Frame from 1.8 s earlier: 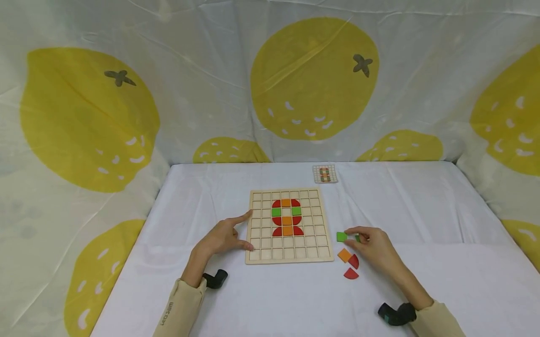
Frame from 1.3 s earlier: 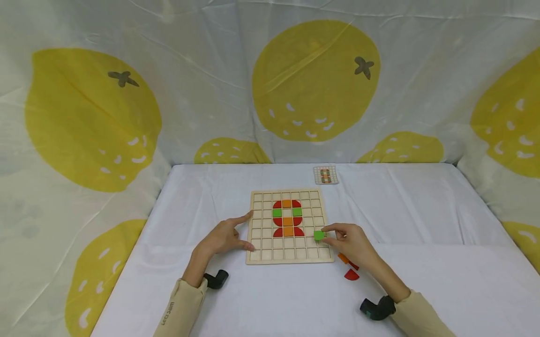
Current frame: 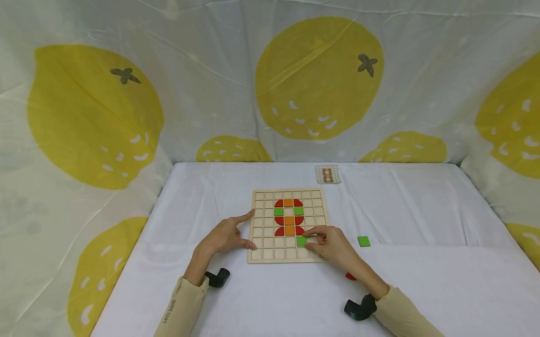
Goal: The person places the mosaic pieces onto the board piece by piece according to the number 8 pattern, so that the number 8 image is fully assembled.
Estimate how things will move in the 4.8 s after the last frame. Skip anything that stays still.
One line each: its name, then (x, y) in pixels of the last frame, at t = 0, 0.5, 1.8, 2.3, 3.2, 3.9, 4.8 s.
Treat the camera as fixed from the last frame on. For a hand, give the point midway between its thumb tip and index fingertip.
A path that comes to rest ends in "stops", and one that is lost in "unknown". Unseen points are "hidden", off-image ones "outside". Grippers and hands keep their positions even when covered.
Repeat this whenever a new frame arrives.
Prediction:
red quarter-circle tile: (356, 261) (356, 261) (356, 261) (356, 255) (356, 255) (320, 250) (304, 250)
right hand: (298, 243) (299, 242) (347, 261) (350, 258) (350, 258) (314, 253) (298, 253)

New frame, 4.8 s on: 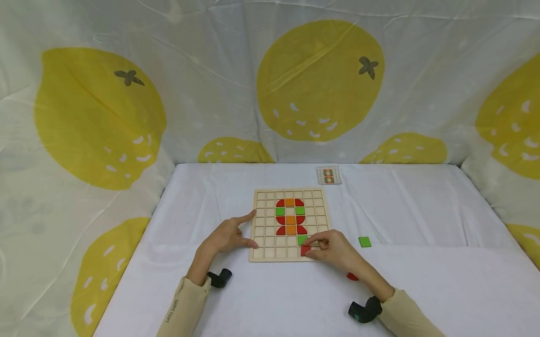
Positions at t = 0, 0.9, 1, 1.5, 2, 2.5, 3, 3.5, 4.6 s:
green square tile: (364, 242) (364, 242) (364, 242) (364, 242) (364, 242) (364, 242) (364, 242) (365, 242) (343, 240)
right hand: (299, 253) (296, 251) (296, 251) (296, 250) (300, 248) (342, 244) (363, 244) (363, 244) (339, 244)

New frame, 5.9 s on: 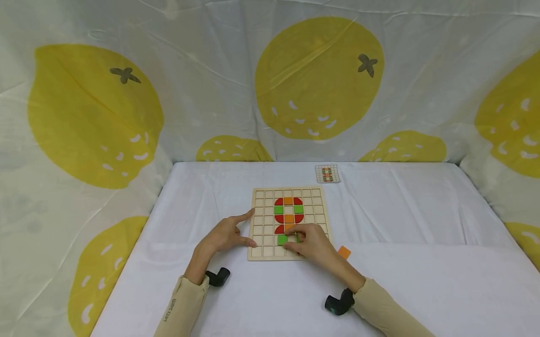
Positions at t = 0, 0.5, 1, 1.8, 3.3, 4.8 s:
orange square tile: (344, 252) (344, 252) (344, 252) hidden (343, 252) (301, 248)
right hand: (278, 242) (275, 241) (286, 243) (296, 248) (340, 256) (298, 251)

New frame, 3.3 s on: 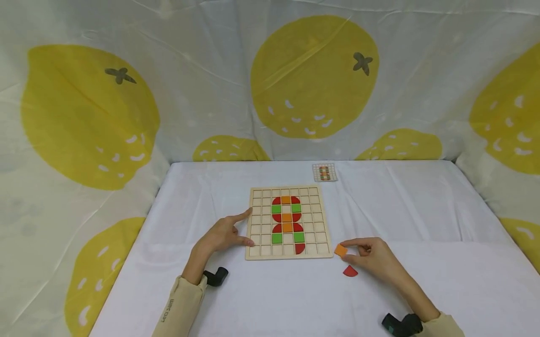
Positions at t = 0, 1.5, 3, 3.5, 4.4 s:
orange square tile: (341, 250) (299, 247) (288, 249) stops
right hand: (337, 255) (296, 249) (285, 251) (307, 245) (347, 270)

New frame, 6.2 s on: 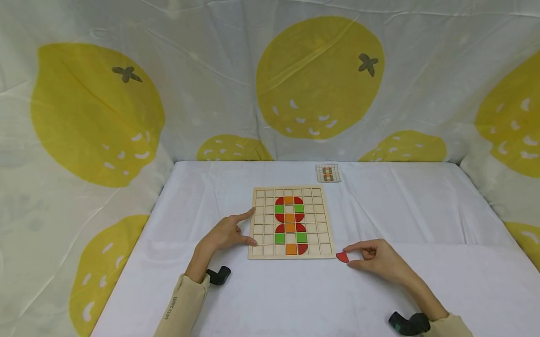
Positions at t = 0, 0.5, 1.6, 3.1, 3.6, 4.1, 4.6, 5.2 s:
red quarter-circle tile: (343, 256) (341, 253) (291, 252) (280, 249) stops
right hand: (342, 260) (340, 258) (288, 255) (276, 252) (277, 252) (275, 252) (276, 251) (282, 246)

